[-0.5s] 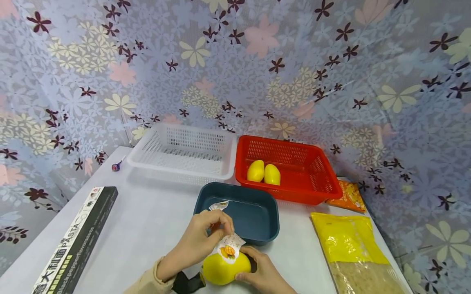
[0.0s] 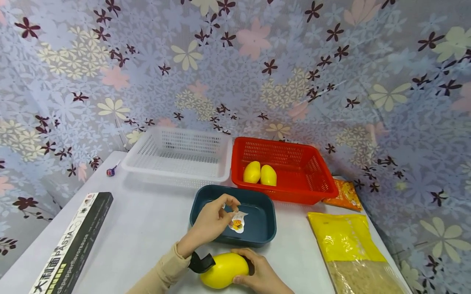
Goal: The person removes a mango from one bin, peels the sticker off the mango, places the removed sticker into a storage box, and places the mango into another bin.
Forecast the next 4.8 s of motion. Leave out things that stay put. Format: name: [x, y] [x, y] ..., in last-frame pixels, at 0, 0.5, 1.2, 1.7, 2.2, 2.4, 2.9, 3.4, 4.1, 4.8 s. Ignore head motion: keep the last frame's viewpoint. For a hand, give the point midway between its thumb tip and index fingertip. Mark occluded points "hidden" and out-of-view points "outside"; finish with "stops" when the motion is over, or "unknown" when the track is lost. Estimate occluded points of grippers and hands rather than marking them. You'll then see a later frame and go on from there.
large yellow mango: [224, 270] [224, 271] [224, 271] [223, 271] [224, 271] [224, 271] [224, 271] [224, 272] [232, 269] [275, 202]
left hand: [242, 210] [245, 216] [243, 219] [246, 216] [248, 213] [247, 207] [247, 188] [252, 180] [252, 173] [252, 172]
right hand: [236, 261] [237, 260] [237, 262] [237, 260] [237, 260] [237, 261] [237, 262] [237, 264] [245, 258] [290, 201]

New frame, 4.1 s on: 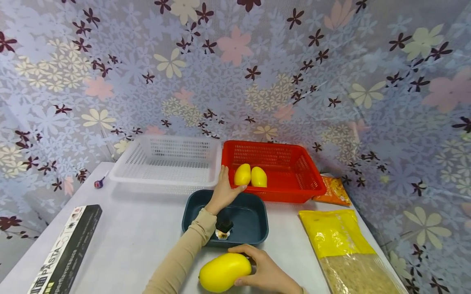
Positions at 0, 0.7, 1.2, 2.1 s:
large yellow mango: [225, 272] [265, 202] [280, 170] [274, 186]
right hand: [237, 261] [278, 201] [292, 173] unknown

